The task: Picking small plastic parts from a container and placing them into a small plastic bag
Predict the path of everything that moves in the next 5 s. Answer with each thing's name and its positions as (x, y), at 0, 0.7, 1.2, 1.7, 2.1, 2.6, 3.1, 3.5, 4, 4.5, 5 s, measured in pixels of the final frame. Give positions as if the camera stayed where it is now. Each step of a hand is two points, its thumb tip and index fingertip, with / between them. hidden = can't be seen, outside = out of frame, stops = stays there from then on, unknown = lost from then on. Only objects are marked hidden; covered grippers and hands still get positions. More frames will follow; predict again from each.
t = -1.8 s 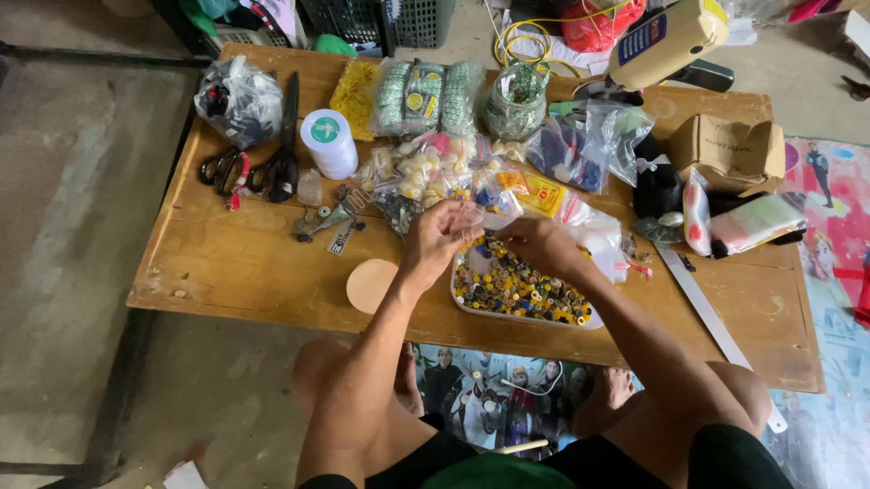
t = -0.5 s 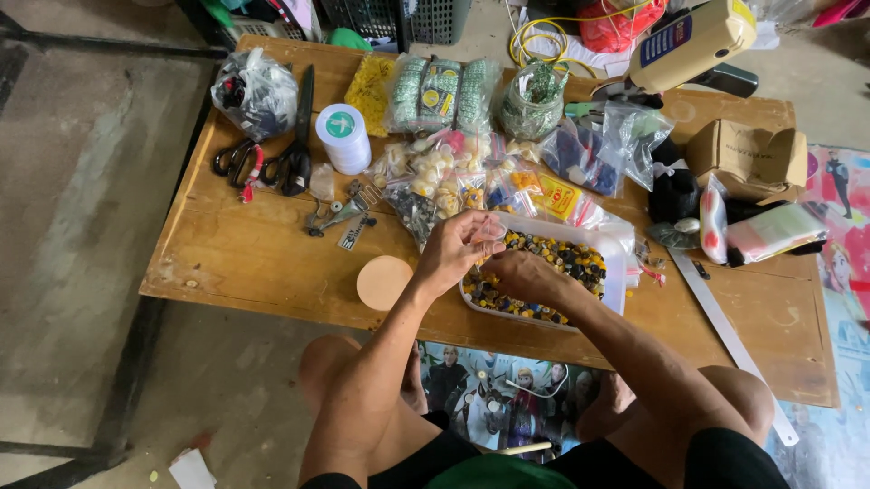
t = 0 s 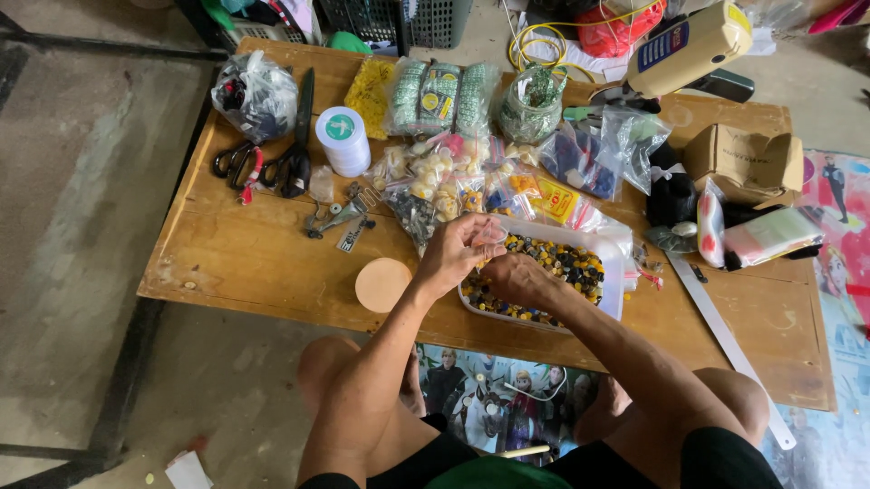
small clear zip bag with orange parts: (487, 240) (489, 240) (506, 252) (488, 238) stops
left hand: (508, 251)/(502, 226) (504, 254)/(499, 229) (527, 273)/(524, 245) (505, 249)/(500, 224) (500, 249)/(494, 221) (504, 247)/(496, 218) (505, 250)/(498, 221) stops
right hand: (502, 272)/(497, 275) (514, 245)/(511, 237) (516, 252)/(508, 243) (504, 271)/(498, 265) (490, 275)/(490, 270) (498, 268)/(499, 266) (491, 273)/(494, 270) (493, 281)/(490, 277) (485, 275)/(497, 276) (495, 277)/(502, 271) (492, 277)/(491, 275)

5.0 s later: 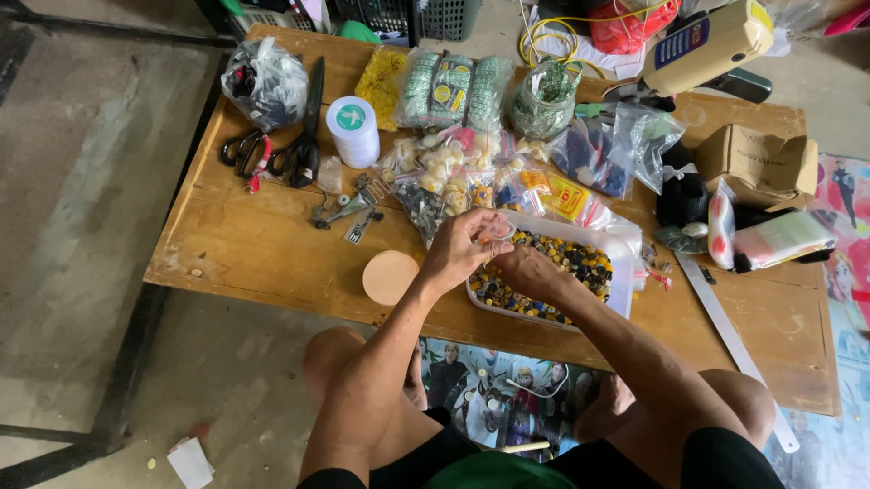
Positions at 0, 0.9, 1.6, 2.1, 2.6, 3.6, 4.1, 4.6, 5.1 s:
small clear zip bag with orange parts: (495, 234) (493, 235) (526, 254) (525, 247) (525, 250) (513, 246) (540, 260) (520, 246) (521, 247)
left hand: (512, 251)/(508, 222) (512, 248)/(507, 223) (547, 273)/(540, 247) (540, 241)/(541, 222) (545, 250)/(542, 228) (535, 256)/(530, 233) (563, 282)/(562, 260) (541, 261)/(538, 234) (541, 259)/(538, 233)
right hand: (497, 273)/(497, 271) (492, 280)/(493, 276) (538, 244)/(529, 237) (576, 279)/(569, 271) (529, 296)/(521, 290) (537, 274)/(536, 265) (556, 260)/(555, 249) (571, 291)/(566, 292) (579, 282)/(563, 284)

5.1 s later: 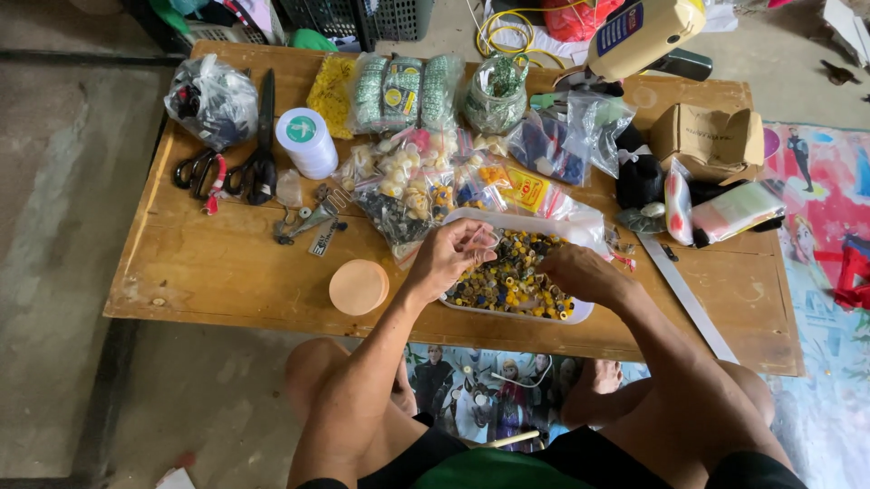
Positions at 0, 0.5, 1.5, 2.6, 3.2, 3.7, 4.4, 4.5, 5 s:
small clear zip bag with orange parts: (478, 244) (479, 243) (479, 245) (483, 248) (484, 248) (483, 248) (487, 250) (489, 251) (509, 263)
left hand: (499, 254)/(494, 229) (499, 254)/(494, 229) (501, 258)/(496, 231) (502, 262)/(497, 234) (502, 261)/(498, 233) (504, 263)/(499, 236) (507, 270)/(502, 240) (508, 273)/(503, 242) (523, 283)/(520, 257)
right hand: (545, 272)/(530, 275) (523, 297)/(514, 288) (523, 288)/(513, 281) (524, 308)/(510, 297) (518, 301)/(511, 295) (516, 302)/(509, 297) (515, 298)/(512, 294) (521, 292)/(520, 290) (524, 257)/(515, 253)

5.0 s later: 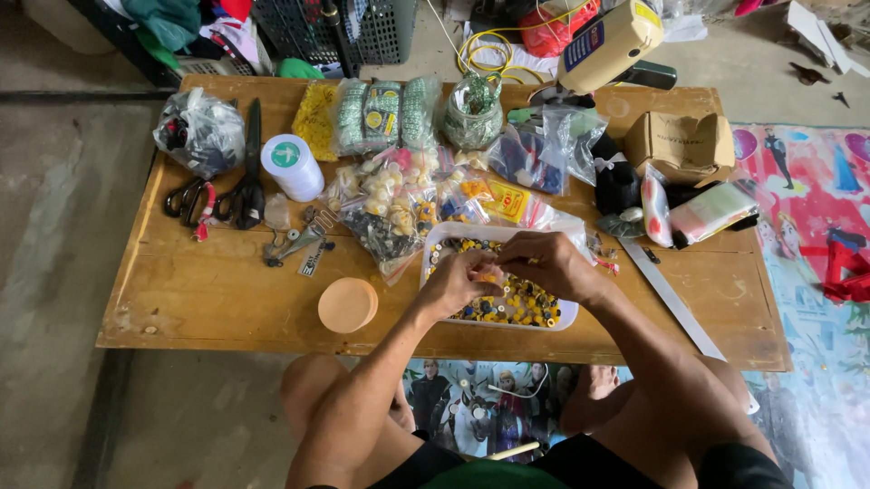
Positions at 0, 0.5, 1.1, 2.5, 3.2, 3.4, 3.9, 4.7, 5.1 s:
small clear zip bag with orange parts: (489, 273) (493, 270) (490, 271) (488, 280) (431, 217) (418, 192) stops
small clear zip bag: hidden hidden hidden hidden hidden hidden hidden (601, 217) (531, 243)
left hand: (506, 292)/(502, 267) (498, 281)/(506, 255) (498, 266)/(499, 265) (487, 270)/(488, 271) (424, 217)/(422, 218) (400, 195)/(392, 186) (421, 209)/(416, 197) (440, 228)/(441, 215) (510, 269)/(518, 241)
right hand: (504, 267)/(496, 263) (505, 275)/(506, 265) (501, 270)/(500, 256) (492, 273)/(492, 270) (518, 262)/(532, 262) (544, 241)/(553, 243) (576, 243)/(590, 247) (612, 220)/(613, 210) (567, 239)/(549, 228)

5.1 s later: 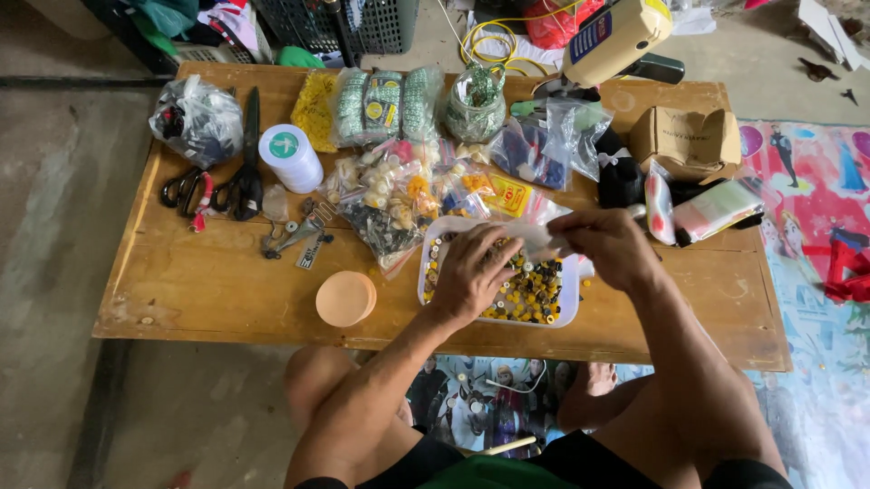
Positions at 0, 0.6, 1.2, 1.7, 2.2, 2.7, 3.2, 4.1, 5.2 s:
small clear zip bag: (533, 240) (494, 261) (504, 269) (500, 267) (502, 262) (502, 262) (499, 276) (490, 254) (461, 253)
left hand: (511, 267)/(520, 239) (497, 255)/(489, 260) (510, 269)/(505, 269) (508, 271)/(503, 276) (497, 277)/(490, 279) (519, 286)/(495, 250) (521, 294)/(521, 262) (500, 263)/(493, 243) (480, 252)/(466, 226)
right hand: (570, 237)/(552, 225) (515, 256)/(511, 246) (505, 277)/(512, 274) (511, 268)/(514, 265) (518, 260)/(511, 259) (520, 262)/(515, 259) (508, 280)/(496, 278) (505, 255)/(494, 238) (528, 273)/(527, 274)

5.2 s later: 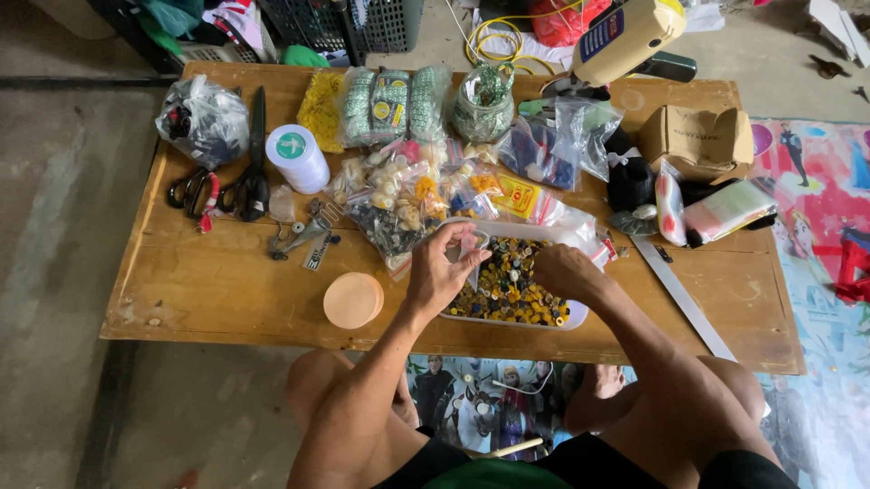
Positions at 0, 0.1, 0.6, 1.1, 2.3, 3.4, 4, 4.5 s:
small clear zip bag: (469, 254) (469, 255) (471, 257) (476, 261) (503, 267) (490, 268) (500, 268) (493, 263)
left hand: (489, 253)/(475, 227) (490, 253)/(476, 228) (493, 256)/(479, 231) (494, 263)/(482, 237) (511, 283)/(510, 263) (504, 279)/(499, 254) (513, 285)/(510, 264) (506, 278)/(502, 254)
right hand: (535, 273)/(534, 274) (522, 281)/(521, 280) (530, 283)/(526, 282) (517, 291)/(518, 281) (530, 265)/(524, 257) (509, 307)/(508, 301) (526, 261)/(524, 249) (531, 257)/(525, 248)

